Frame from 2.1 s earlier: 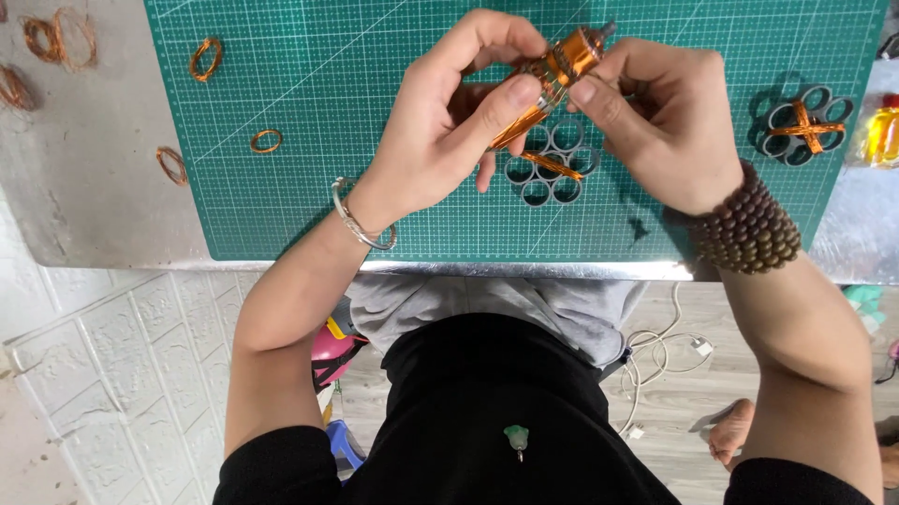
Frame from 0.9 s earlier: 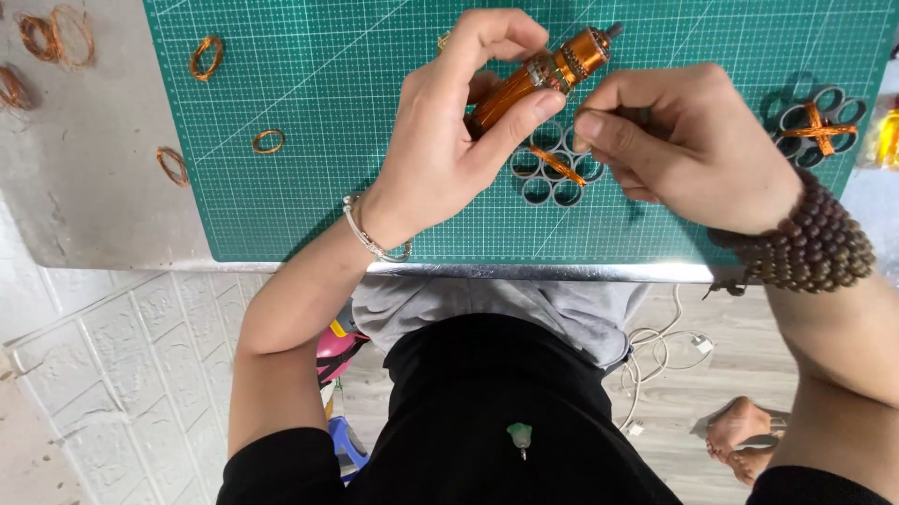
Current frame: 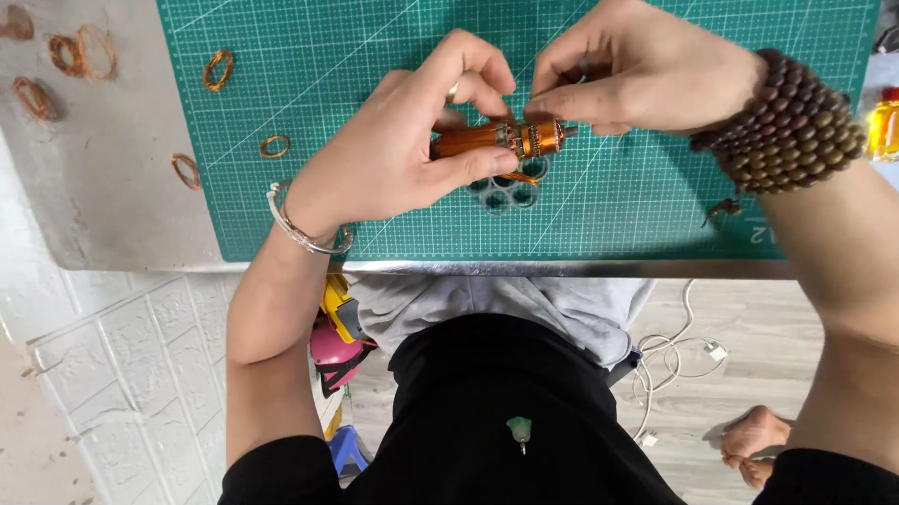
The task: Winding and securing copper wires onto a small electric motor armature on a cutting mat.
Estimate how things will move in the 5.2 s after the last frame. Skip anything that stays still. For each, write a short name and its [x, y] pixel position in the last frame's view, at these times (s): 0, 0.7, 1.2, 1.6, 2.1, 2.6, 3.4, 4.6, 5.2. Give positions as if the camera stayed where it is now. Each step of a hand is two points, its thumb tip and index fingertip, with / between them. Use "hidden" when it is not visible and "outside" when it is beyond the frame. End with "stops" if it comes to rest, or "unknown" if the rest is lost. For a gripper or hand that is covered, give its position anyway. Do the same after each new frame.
copper-wound motor armature: [499, 142] [502, 100] [528, 159] [518, 99] [503, 115] [536, 146] [529, 115] [540, 143] [532, 120]
left hand: [520, 158]/[498, 89] [521, 115]/[475, 74] [546, 175]/[514, 119] [515, 103]/[485, 72] [538, 118]/[506, 89] [546, 154]/[521, 115] [535, 129]/[543, 89] [553, 160]/[526, 109] [543, 133]/[515, 90]
right hand: [535, 109]/[548, 138] [545, 140]/[545, 163] [541, 87]/[556, 112] [561, 130]/[560, 163] [528, 106]/[557, 138] [561, 82]/[571, 112] [569, 146]/[568, 167] [546, 74]/[576, 100] [576, 108]/[560, 124]

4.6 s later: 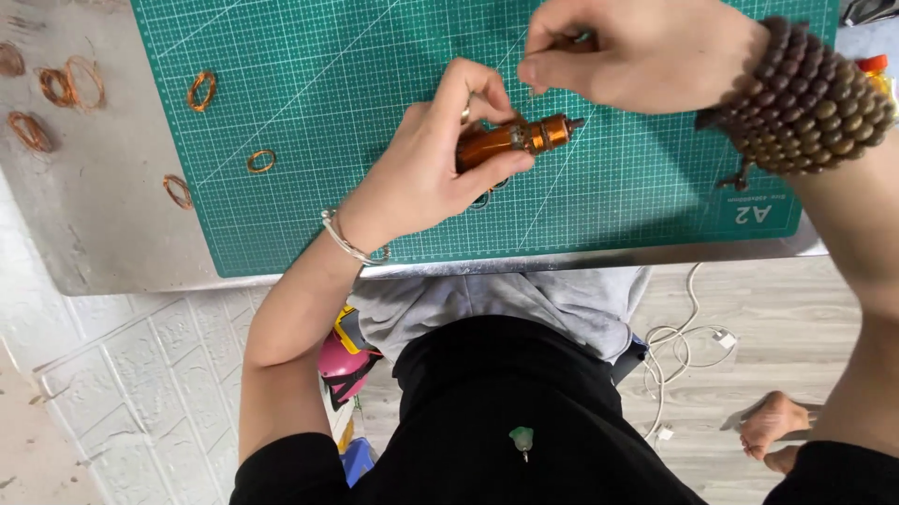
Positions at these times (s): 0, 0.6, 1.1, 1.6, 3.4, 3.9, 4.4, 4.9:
copper-wound motor armature: [514, 139] [502, 116] [495, 110] [506, 147] [485, 127] [479, 127] [496, 135] [477, 118]
left hand: [528, 155]/[497, 106] [513, 128]/[483, 88] [513, 136]/[499, 82] [530, 159]/[514, 124] [504, 122]/[487, 98] [509, 129]/[485, 92] [520, 127]/[504, 107] [511, 119]/[480, 83]
right hand: [516, 71]/[548, 95] [550, 103]/[536, 119] [535, 176]/[529, 197] [589, 19]/[595, 36] unknown

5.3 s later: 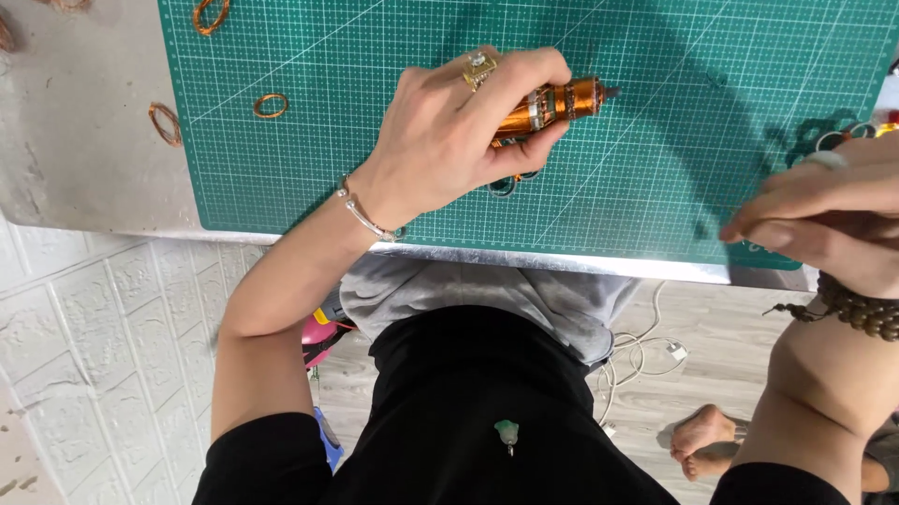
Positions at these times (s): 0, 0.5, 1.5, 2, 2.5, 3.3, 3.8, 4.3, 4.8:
copper-wound motor armature: [539, 108] [545, 132] [546, 124] [552, 138] [555, 136] [555, 135] [557, 139] [555, 123] [556, 117]
left hand: [563, 112]/[554, 80] [566, 129]/[560, 102] [574, 125]/[560, 90] [569, 128]/[560, 102] [572, 126]/[563, 106] [571, 126]/[563, 106] [574, 132]/[568, 107] [580, 133]/[565, 90] [586, 160]/[565, 80]
right hand: [772, 229]/[724, 220] [822, 22]/[809, 37] [631, 162]/[621, 159] [739, 52]/[758, 61] [626, 129]/[667, 65] [723, 73]/[722, 83] [654, 140]/[666, 89] [585, 141]/[585, 157] [590, 149]/[580, 146]

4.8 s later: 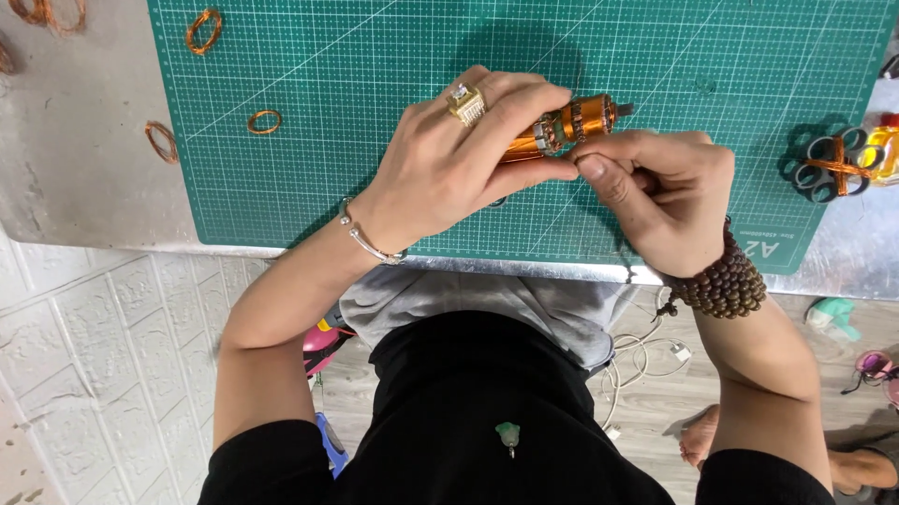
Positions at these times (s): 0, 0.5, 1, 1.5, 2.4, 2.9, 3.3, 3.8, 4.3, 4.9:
copper-wound motor armature: [548, 133] [547, 136] [547, 137] [541, 127] [534, 127] [522, 124] [541, 119] [542, 162] [527, 119] [535, 140]
left hand: [579, 174]/[555, 98] [580, 163]/[558, 102] [581, 170]/[558, 92] [532, 131]/[565, 102] [528, 124]/[546, 138] [551, 153]/[560, 118] [556, 157]/[571, 88] [552, 200]/[546, 129] [549, 150]/[525, 97] [552, 171]/[554, 117]
right hand: [583, 162]/[574, 159] [580, 160]/[573, 159] [583, 164]/[571, 163] [571, 159]/[555, 160] [571, 157]/[553, 154] [575, 150]/[556, 161] [578, 144]/[558, 154] [557, 103]/[586, 128] [565, 140]/[556, 162] [572, 144]/[560, 158]

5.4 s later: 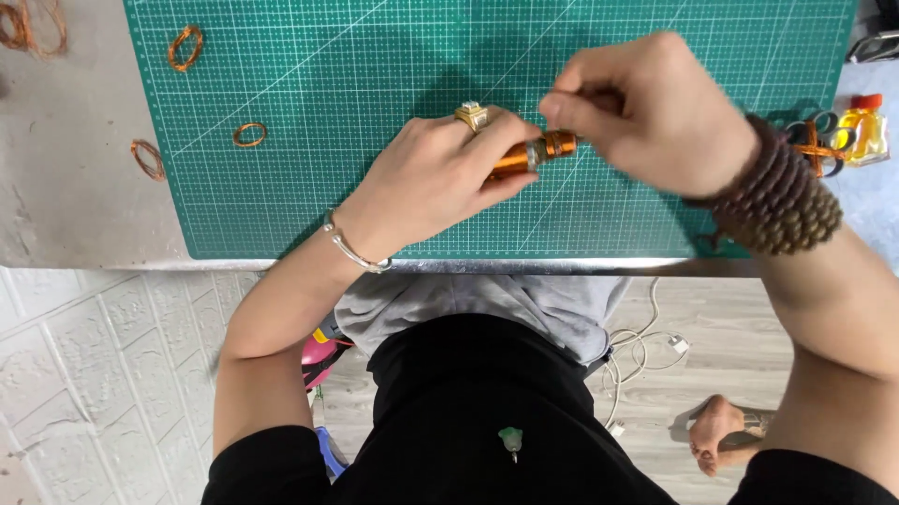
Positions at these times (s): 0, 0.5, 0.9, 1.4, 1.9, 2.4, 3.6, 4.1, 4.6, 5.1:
copper-wound motor armature: [525, 154] [521, 148] [508, 109] [520, 165] [517, 133] [509, 110] [521, 136] [523, 143] [499, 140] [470, 115]
left hand: [529, 175]/[524, 136] [538, 181]/[527, 124] [518, 134]/[503, 90] [529, 195]/[524, 146] [537, 167]/[517, 102] [525, 140]/[504, 83] [533, 141]/[542, 103] [534, 154]/[538, 116] [520, 170]/[526, 115] [491, 140]/[489, 86]
right hand: [541, 108]/[560, 133] [559, 125]/[561, 149] [533, 127]/[546, 151] [540, 104]/[562, 136] [556, 142]/[550, 166] [539, 144]/[554, 172] [562, 154]/[573, 164] [633, 105]/[670, 106] [684, 136]/outside [677, 107]/outside

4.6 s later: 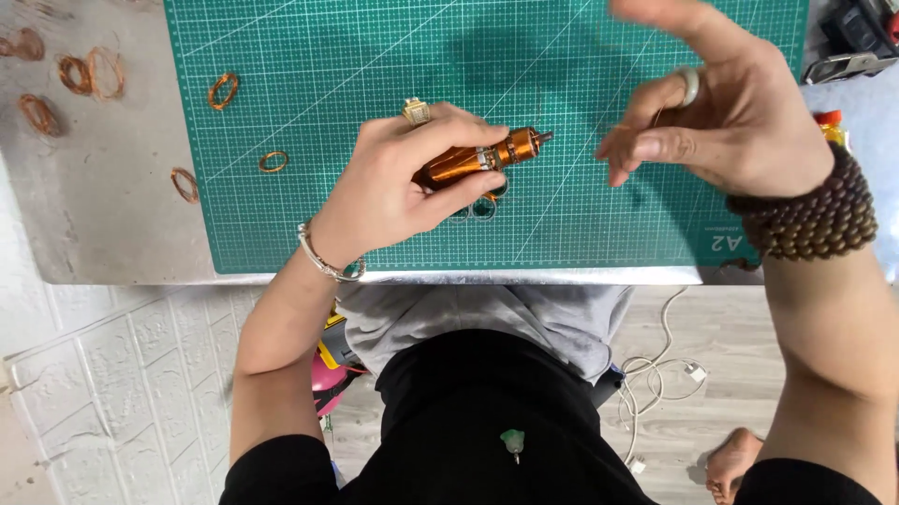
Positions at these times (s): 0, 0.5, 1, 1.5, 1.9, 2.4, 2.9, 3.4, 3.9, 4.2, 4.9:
copper-wound motor armature: [480, 157] [455, 137] [471, 73] [500, 58] [515, 63] [496, 71] [513, 142] [513, 142] [504, 102] [516, 140] [499, 98]
left hand: [500, 183]/[502, 136] [474, 158]/[469, 113] [485, 92]/[474, 62] [498, 66]/[524, 36] [511, 78]/[518, 52] [518, 98]/[496, 45] [515, 162]/[502, 131] [523, 178]/[517, 125] [525, 139]/[495, 80] [524, 180]/[512, 120] [515, 127]/[507, 63]
right hand: [639, 149]/[626, 17] [633, 126]/[661, 5] [617, 175]/[603, 75] [538, 73]/[545, 70] [527, 90]/[523, 91] [534, 89]/[527, 105] [524, 112]/[531, 125] [533, 101]/[532, 119] [538, 122]/[517, 120] [534, 99]/[533, 115] [525, 190]/[509, 196]

